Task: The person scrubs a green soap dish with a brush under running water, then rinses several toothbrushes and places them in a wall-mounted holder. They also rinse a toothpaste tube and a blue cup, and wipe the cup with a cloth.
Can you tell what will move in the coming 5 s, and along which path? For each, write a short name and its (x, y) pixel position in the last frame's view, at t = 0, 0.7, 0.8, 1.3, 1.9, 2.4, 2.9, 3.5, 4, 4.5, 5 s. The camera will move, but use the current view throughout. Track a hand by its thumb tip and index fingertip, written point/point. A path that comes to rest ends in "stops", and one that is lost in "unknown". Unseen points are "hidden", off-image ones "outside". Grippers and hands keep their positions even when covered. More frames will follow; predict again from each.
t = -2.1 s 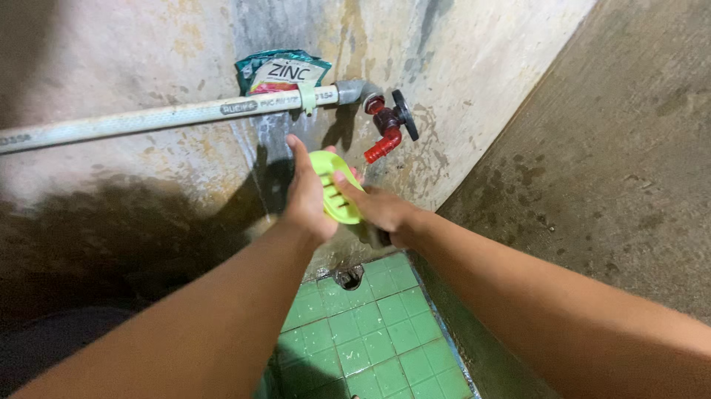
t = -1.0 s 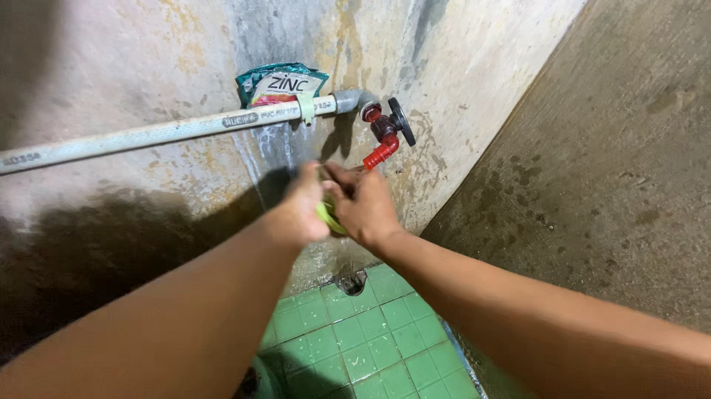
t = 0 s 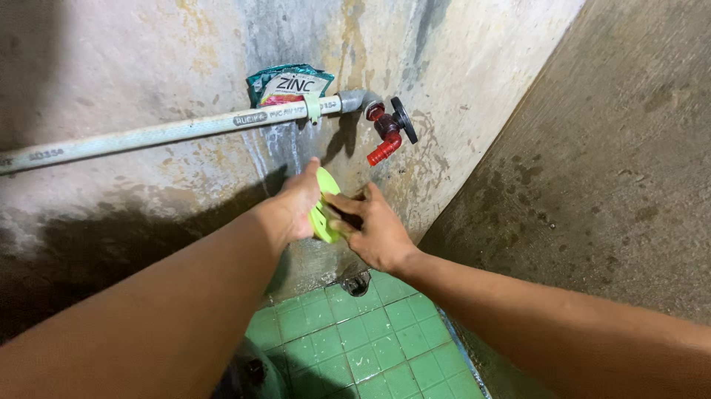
green slotted soap dish: (325, 206) (336, 207) (340, 190) (357, 211) (362, 212) (354, 217) stops
scrub brush: (345, 213) (351, 210) (362, 190) (415, 254) (400, 260) (402, 263) (402, 263) (392, 269) stops
left hand: (316, 161)/(341, 190) (320, 163)/(334, 168) (335, 173)/(350, 181) (366, 215)/(353, 207) (351, 208)/(351, 190) (338, 190)/(340, 187) (337, 191)/(338, 193) (346, 196)/(329, 193) (339, 193)/(330, 194) (338, 190)/(344, 187) (339, 190)/(343, 185)
right hand: (332, 224)/(327, 194) (340, 220)/(341, 198) (351, 195)/(360, 171) (423, 205)/(412, 217) (376, 217)/(375, 224) (372, 211)/(372, 222) (369, 212)/(371, 225) stops

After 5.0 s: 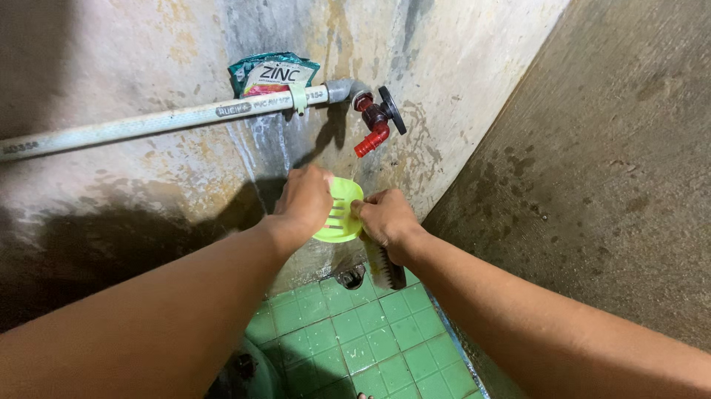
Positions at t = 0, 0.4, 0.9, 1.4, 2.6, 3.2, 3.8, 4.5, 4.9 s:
green slotted soap dish: (338, 211) (338, 211) (337, 213) (338, 212) (336, 193) (336, 195) (335, 196) (339, 196) (324, 181)
scrub brush: (383, 260) (385, 261) (386, 262) (387, 261) (372, 241) (373, 244) (384, 246) (393, 241) (360, 242)
left hand: (327, 182)/(331, 177) (328, 184)/(332, 182) (338, 184)/(327, 178) (328, 189)/(328, 178) (321, 143)/(347, 156) (316, 146)/(342, 160) (307, 155)/(343, 164) (330, 170)/(346, 177) (322, 146)/(324, 164)
right hand: (352, 206)/(354, 218) (353, 206)/(354, 218) (353, 207)/(355, 218) (354, 206)/(356, 219) (347, 178)/(352, 201) (346, 174)/(354, 201) (341, 172)/(363, 192) (348, 189)/(373, 187) (341, 189)/(343, 197)

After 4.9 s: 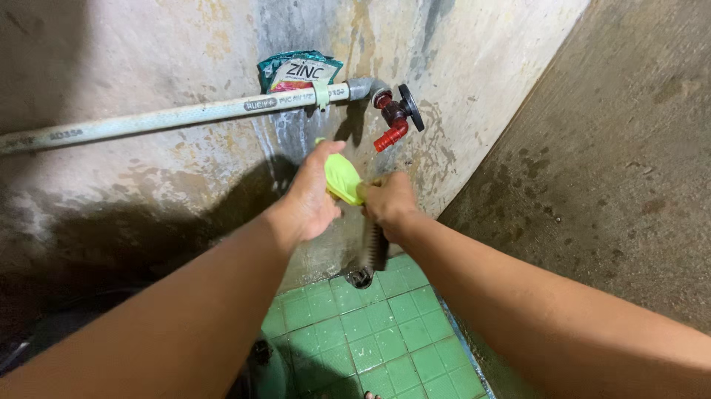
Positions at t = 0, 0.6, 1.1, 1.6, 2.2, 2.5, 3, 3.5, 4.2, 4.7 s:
green slotted soap dish: (342, 177) (355, 170) (355, 177) (354, 176) (351, 174) (346, 177) (351, 183) (359, 196) (356, 195) (365, 194)
scrub brush: (375, 238) (369, 233) (378, 238) (381, 248) (382, 253) (385, 251) (380, 241) (389, 241) (381, 252) (383, 250)
left hand: (343, 143)/(342, 161) (345, 127)/(355, 146) (336, 137)/(351, 158) (341, 132)/(342, 153) (336, 127)/(341, 156) (332, 126)/(353, 171) (336, 136)/(358, 174) (349, 151)/(366, 187) (327, 144)/(350, 170) (338, 142)/(355, 171)
right hand: (358, 186)/(360, 194) (361, 169)/(365, 186) (359, 173)/(369, 192) (364, 173)/(371, 202) (365, 173)/(370, 210) (363, 182)/(371, 201) (368, 181)/(372, 191) (367, 180)/(376, 197) (360, 187)/(366, 203) (364, 171)/(374, 197)

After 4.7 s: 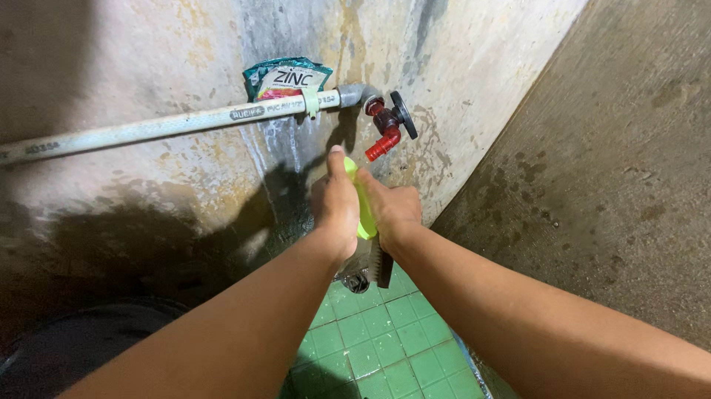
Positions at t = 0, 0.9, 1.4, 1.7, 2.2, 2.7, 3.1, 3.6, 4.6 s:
green slotted soap dish: (361, 202) (344, 208) (349, 199) (348, 210) (337, 222) (350, 216) (373, 233) (393, 236) (356, 223)
scrub brush: (380, 259) (393, 243) (383, 231) (382, 205) (355, 203) (385, 190) (412, 234) (432, 242) (370, 189)
left hand: (333, 150)/(352, 178) (318, 161)/(316, 185) (346, 185)/(346, 182) (343, 177)/(361, 196) (343, 188)/(359, 207) (353, 174)/(365, 213) (356, 162)/(360, 170) (388, 169)/(392, 164) (357, 187)/(384, 201)
right hand: (360, 178)/(371, 205) (369, 171)/(364, 194) (380, 196)/(384, 199) (392, 174)/(392, 192) (351, 190)/(355, 166) (365, 186)/(382, 188) (386, 223)/(383, 222) (411, 222)/(419, 222) (356, 186)/(374, 158)

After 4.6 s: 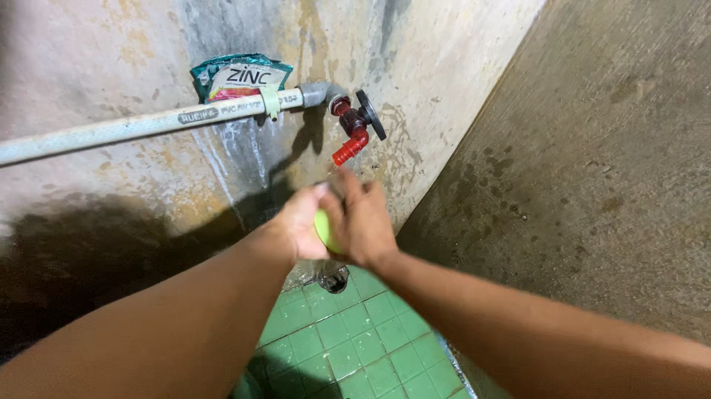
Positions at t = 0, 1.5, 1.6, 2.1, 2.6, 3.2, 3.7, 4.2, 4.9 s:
green slotted soap dish: (327, 227) (311, 210) (303, 198) (301, 207) (303, 203) (321, 215) (311, 211) (304, 197) (317, 231)
scrub brush: (338, 194) (323, 181) (333, 197) (320, 194) (309, 207) (355, 177) (354, 208) (342, 207) (343, 198)
left hand: (326, 190)/(355, 203) (316, 174)/(337, 187) (303, 177)/(325, 188) (282, 186)/(295, 195) (290, 185)/(295, 203) (305, 188)/(308, 216) (310, 175)/(312, 194) (290, 166)/(293, 180) (307, 178)/(310, 207)
right hand: (323, 191)/(341, 161) (315, 198)/(344, 173) (313, 202)/(346, 170) (314, 222)/(323, 179) (301, 204)/(319, 168) (336, 176)/(352, 168) (328, 192)/(340, 178) (332, 191)/(360, 185) (315, 197)/(346, 179)

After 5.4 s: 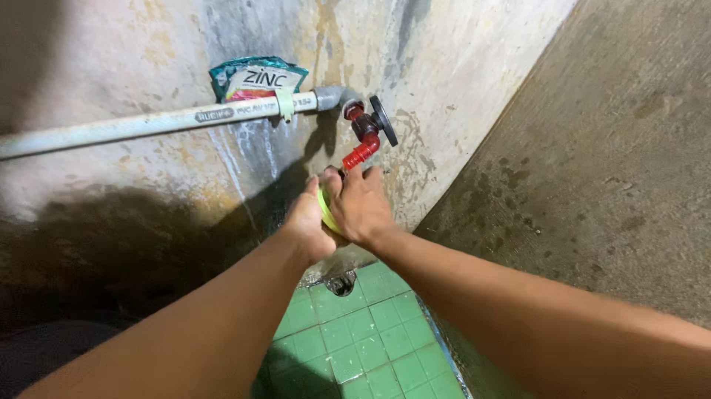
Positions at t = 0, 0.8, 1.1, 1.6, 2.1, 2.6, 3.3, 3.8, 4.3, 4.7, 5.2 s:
green slotted soap dish: (328, 209) (321, 203) (323, 218) (310, 237) (310, 225) (263, 202) (297, 211) (303, 208) (303, 233) (324, 234) (322, 226)
scrub brush: (337, 180) (317, 218) (331, 185) (309, 196) (357, 208) (346, 220) (311, 227) (338, 216) (338, 218) (367, 213) (354, 198)
left hand: (313, 181)/(349, 187) (314, 184)/(335, 181) (310, 192)/(338, 191) (298, 195)/(324, 208) (280, 189)/(316, 202) (224, 167)/(273, 172) (276, 184)/(298, 200) (299, 218)/(307, 216) (330, 235)/(326, 252) (318, 207)/(336, 220) (300, 214)/(307, 223)
right hand: (332, 183)/(345, 180) (322, 219)/(321, 194) (330, 193)/(327, 177) (321, 203)/(317, 176) (354, 190)/(352, 175) (327, 191)/(333, 202) (307, 230)/(307, 203) (338, 222)/(344, 188) (304, 232)/(330, 183) (342, 203)/(343, 207) (330, 191)/(349, 186)

